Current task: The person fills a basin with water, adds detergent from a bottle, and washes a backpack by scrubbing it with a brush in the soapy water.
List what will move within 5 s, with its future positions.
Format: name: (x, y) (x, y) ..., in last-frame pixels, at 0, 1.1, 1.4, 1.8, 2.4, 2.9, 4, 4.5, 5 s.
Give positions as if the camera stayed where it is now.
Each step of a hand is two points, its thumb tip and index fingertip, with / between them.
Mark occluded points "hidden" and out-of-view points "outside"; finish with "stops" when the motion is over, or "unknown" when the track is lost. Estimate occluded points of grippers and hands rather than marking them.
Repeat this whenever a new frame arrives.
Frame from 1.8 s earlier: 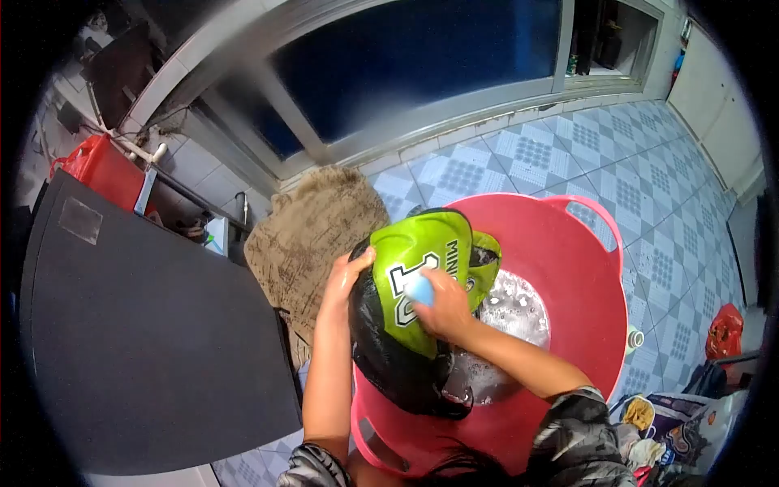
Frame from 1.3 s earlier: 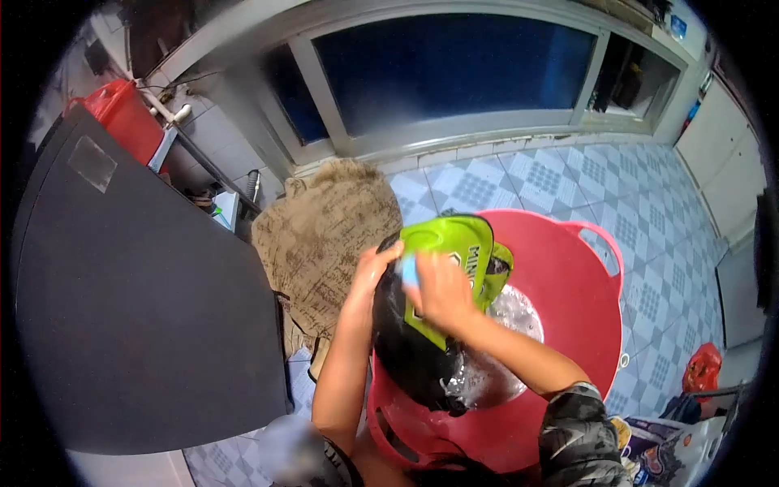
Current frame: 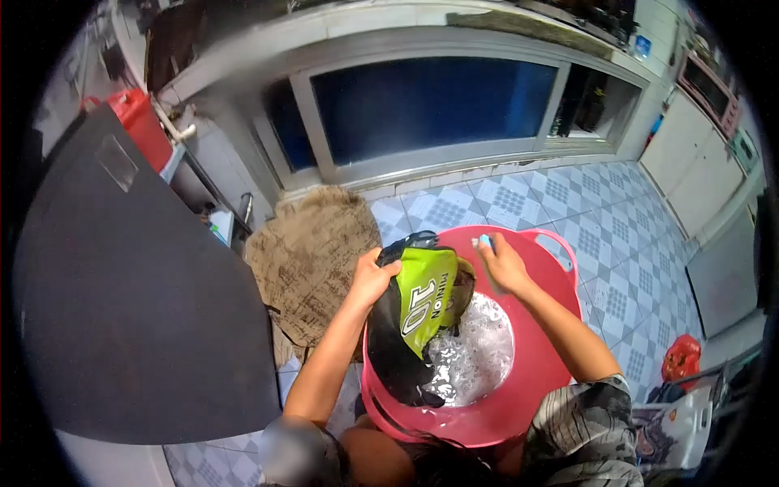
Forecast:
green and black backpack: (415, 317) (443, 381) (448, 390) (448, 384) (441, 379) (448, 392) (483, 399) (509, 361) (476, 329)
light blue scrub brush: (484, 245) (473, 331) (462, 343) (439, 383) (441, 393) (470, 335) (465, 359) (437, 437) (506, 388)
left hand: (399, 261)/(399, 254) (422, 380)/(434, 342) (429, 388)/(442, 349) (422, 393)/(441, 355) (420, 394)/(433, 357) (423, 408)/(435, 366) (425, 354)/(436, 345) (462, 332)/(471, 321) (465, 306)/(477, 294)
right hand: (477, 244)/(486, 240) (461, 340)/(473, 308) (449, 355)/(457, 323) (431, 394)/(427, 364) (437, 397)/(439, 365) (465, 342)/(472, 316) (453, 381)/(455, 348) (450, 434)/(439, 423) (491, 411)/(489, 375)

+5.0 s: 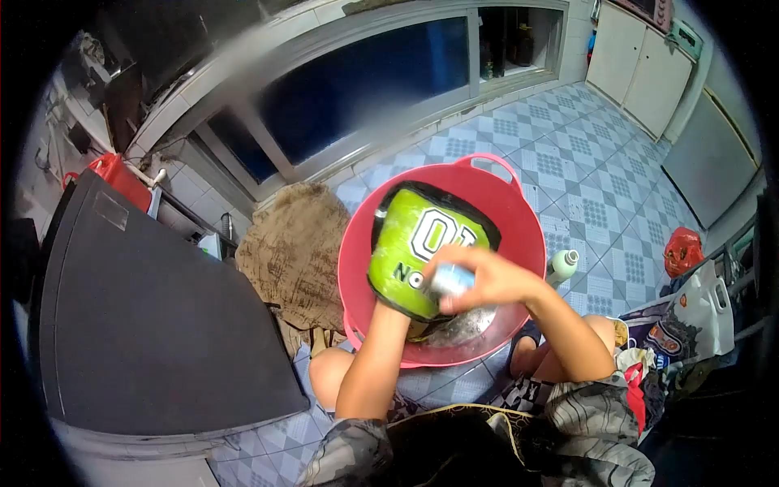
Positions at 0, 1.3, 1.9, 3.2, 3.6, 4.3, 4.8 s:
green and black backpack: (428, 250) (447, 295) (447, 292) (448, 285) (451, 281) (458, 292) (452, 296)
light blue scrub brush: (452, 281) (472, 271) (473, 270) (487, 253) (467, 287) (474, 264) (469, 263)
left hand: (409, 231)/(419, 219) (457, 291)/(474, 273) (447, 278)/(471, 263) (429, 286)/(459, 277) (465, 303)/(462, 284) (464, 330)/(463, 298) (460, 338)/(460, 310)
right hand: (445, 306)/(432, 272) (439, 286)/(437, 251) (447, 276)/(449, 248) (483, 241)/(476, 231) (467, 294)/(452, 265) (459, 277)/(447, 250) (452, 285)/(442, 260)

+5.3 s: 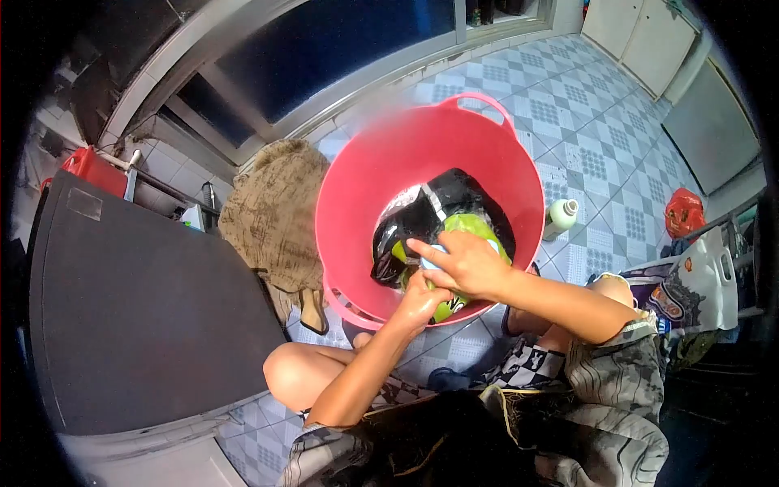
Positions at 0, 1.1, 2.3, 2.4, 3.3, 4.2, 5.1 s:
light blue scrub brush: (448, 256) (423, 256) (462, 221) (471, 195) (483, 210) (490, 223) (510, 211)
left hand: (450, 294)/(450, 263) (468, 292)/(460, 294) (448, 224)/(465, 221) (427, 225)/(444, 220) (392, 235)/(435, 228) (373, 233)/(434, 222) (408, 271)/(416, 236)
right hand: (435, 261)/(421, 231) (442, 260)/(431, 243) (443, 230)/(466, 194) (457, 194)/(479, 180) (409, 220)/(427, 206) (421, 230)/(434, 222) (447, 185)/(460, 184)

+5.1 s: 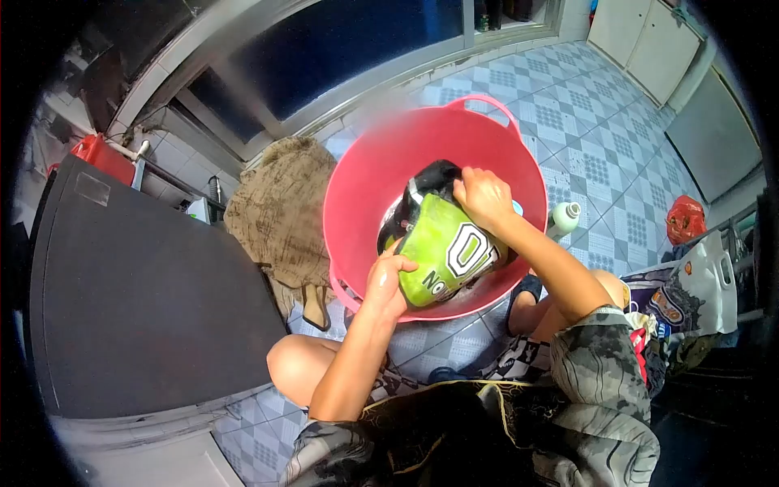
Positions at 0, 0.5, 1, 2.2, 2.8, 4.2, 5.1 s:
green and black backpack: (443, 237) (407, 217) (431, 219) (420, 218) (419, 222) hidden (405, 225)
light blue scrub brush: (514, 209) (470, 205) (419, 200) (489, 236) (494, 203) (425, 197) (382, 209)
left hand: (414, 264)/(422, 231) (371, 247)/(382, 220) (402, 240)/(423, 218) unknown
right hand: (454, 182)/(466, 182) (450, 182)/(464, 196) (407, 224)/(431, 196) (423, 262)/(418, 247) (414, 166)/(442, 141) (419, 186)/(435, 158) (398, 221)/(376, 188)

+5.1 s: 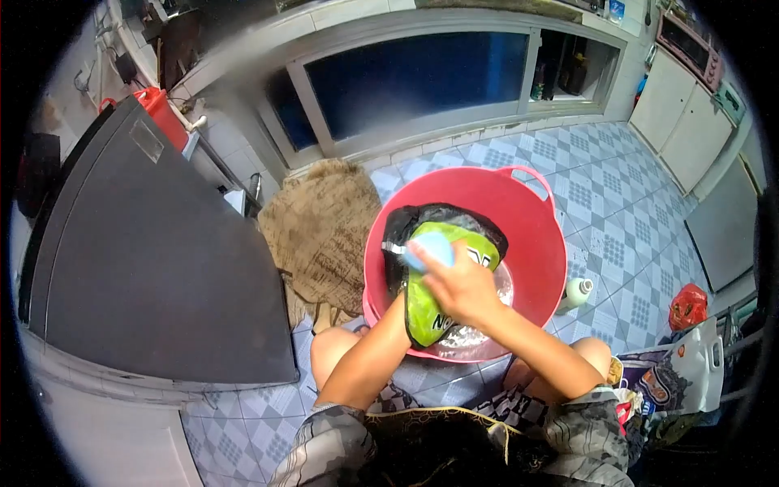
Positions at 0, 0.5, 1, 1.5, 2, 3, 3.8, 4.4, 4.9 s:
light blue scrub brush: (431, 252) (474, 224) (447, 236) (488, 224) (451, 235) (465, 224) (428, 266) (486, 217) (425, 258)
right hand: (442, 266)/(431, 232) (466, 245)/(457, 213) (455, 257)/(441, 228) (476, 249)/(469, 219) (454, 262)/(441, 233) (461, 252)/(450, 221) (438, 282)/(422, 252) (484, 230)/(492, 205) (439, 271)/(434, 230)

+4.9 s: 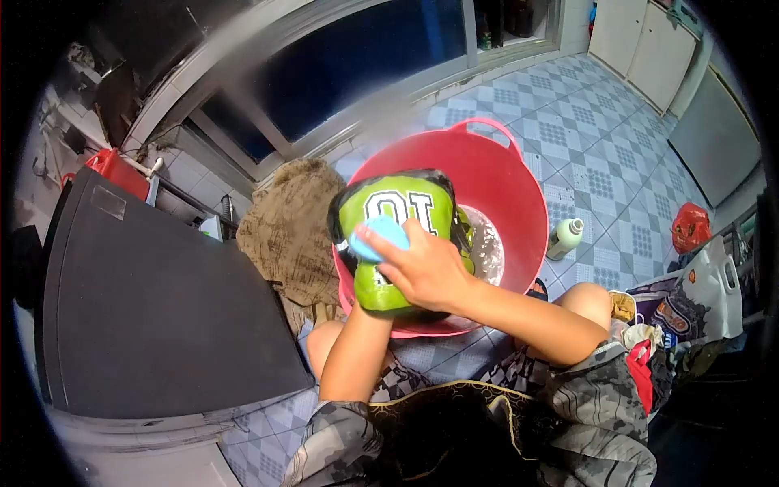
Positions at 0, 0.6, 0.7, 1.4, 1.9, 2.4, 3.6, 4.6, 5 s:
green and black backpack: hidden hidden hidden hidden hidden hidden (429, 222) (449, 242) (447, 247)
light blue scrub brush: (380, 240) (398, 229) (416, 211) (413, 222) (431, 202) (434, 182) (452, 220) (411, 222) (417, 248)
right hand: (398, 250)/(382, 209) (415, 238)/(401, 203) (420, 240)/(405, 206) (416, 245)/(406, 206) (427, 235)/(413, 200) (439, 206)/(441, 159) (429, 220)/(439, 211) (409, 240)/(404, 201) (416, 266)/(406, 228)

